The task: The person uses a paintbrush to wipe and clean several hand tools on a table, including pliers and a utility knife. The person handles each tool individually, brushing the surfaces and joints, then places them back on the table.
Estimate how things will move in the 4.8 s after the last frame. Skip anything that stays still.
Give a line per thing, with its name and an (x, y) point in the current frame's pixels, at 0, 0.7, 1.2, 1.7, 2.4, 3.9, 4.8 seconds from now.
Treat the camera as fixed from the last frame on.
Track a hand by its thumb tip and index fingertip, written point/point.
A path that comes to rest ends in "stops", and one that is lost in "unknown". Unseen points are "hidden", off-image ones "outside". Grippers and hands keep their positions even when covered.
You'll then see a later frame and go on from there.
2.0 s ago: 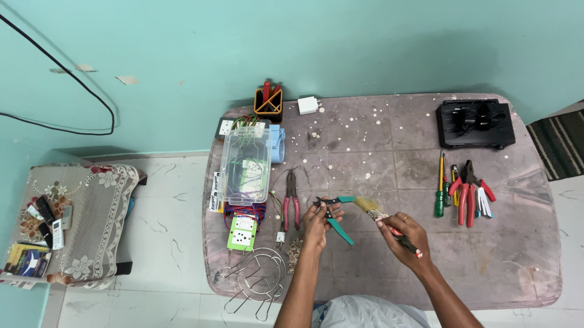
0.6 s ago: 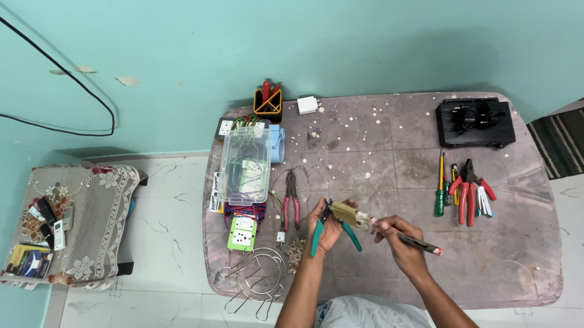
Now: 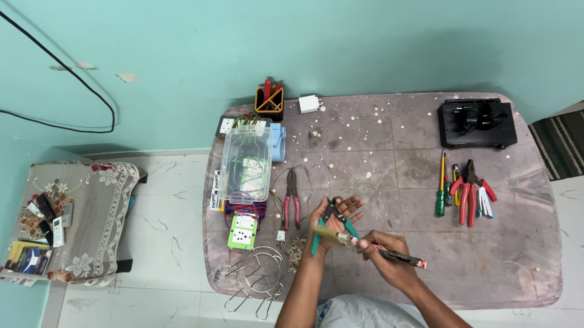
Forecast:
green-handled wire stripper: (332, 218) (333, 217) (337, 228) (340, 226) (338, 224) (317, 213) (315, 214)
paintbrush: (367, 247) (363, 258) (385, 216) (385, 213) (380, 225) (392, 229) (337, 210)
left hand: (323, 194)/(339, 201) (324, 195)/(341, 201) (329, 197)/(359, 199) (332, 198)/(357, 206) (333, 202)/(360, 194) (306, 192)/(320, 181) (305, 194)/(320, 183)
right hand: (360, 243)/(360, 248) (363, 249)/(362, 259) (387, 206)/(380, 217) (383, 209)/(380, 215) (377, 220)/(377, 228) (381, 222)/(384, 230) (343, 238)/(339, 210)

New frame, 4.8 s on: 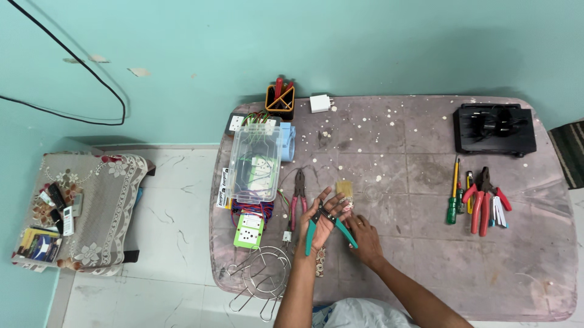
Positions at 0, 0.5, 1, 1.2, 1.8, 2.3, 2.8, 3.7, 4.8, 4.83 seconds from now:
green-handled wire stripper: (324, 220) (328, 220) (330, 220) (330, 220) (333, 219) (351, 231) (367, 229) (462, 221) (491, 194) (491, 194)
left hand: (315, 199)/(330, 189) (320, 198)/(336, 187) (321, 199)/(337, 189) (321, 199)/(337, 189) (325, 198)/(340, 190) (344, 206)/(348, 206) (361, 210)/(359, 209) (442, 226)/(444, 219) (487, 209)/(485, 193) (488, 211)/(485, 193)
right hand: (351, 243)/(348, 215) (348, 241)/(345, 227) (349, 242)/(344, 230) (349, 242)/(345, 227) (362, 229)/(363, 211) (362, 232)/(353, 237) (381, 237)/(375, 238) (483, 238)/(482, 236) (516, 206)/(517, 202) (516, 207)/(517, 202)

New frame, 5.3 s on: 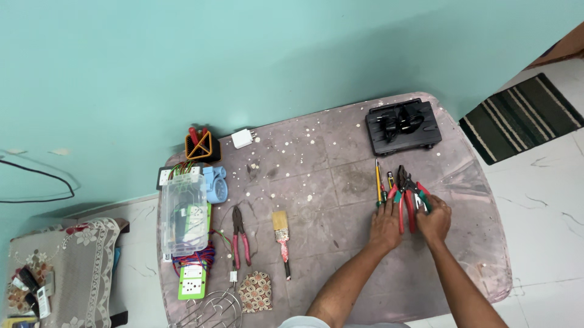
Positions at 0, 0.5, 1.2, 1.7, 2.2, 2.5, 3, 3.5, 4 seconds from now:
pink-handled pliers: (239, 234) (239, 234) (239, 234) (238, 234) (242, 234) (247, 233) (280, 238) (292, 238) (296, 239)
left hand: (398, 233)/(394, 202) (350, 234)/(342, 209) (263, 247)/(244, 230) (239, 241)/(234, 234) (237, 238)/(232, 238) (242, 244)/(234, 238) (262, 242)/(262, 241) (266, 250)/(272, 247) (284, 256)/(286, 244)
right hand: (422, 205)/(427, 193) (360, 215)/(363, 200) (268, 249)/(262, 232) (238, 248)/(238, 239) (241, 244)/(245, 239) (246, 244)/(247, 238) (274, 250)/(275, 250) (288, 255)/(291, 254) (291, 261)/(293, 260)

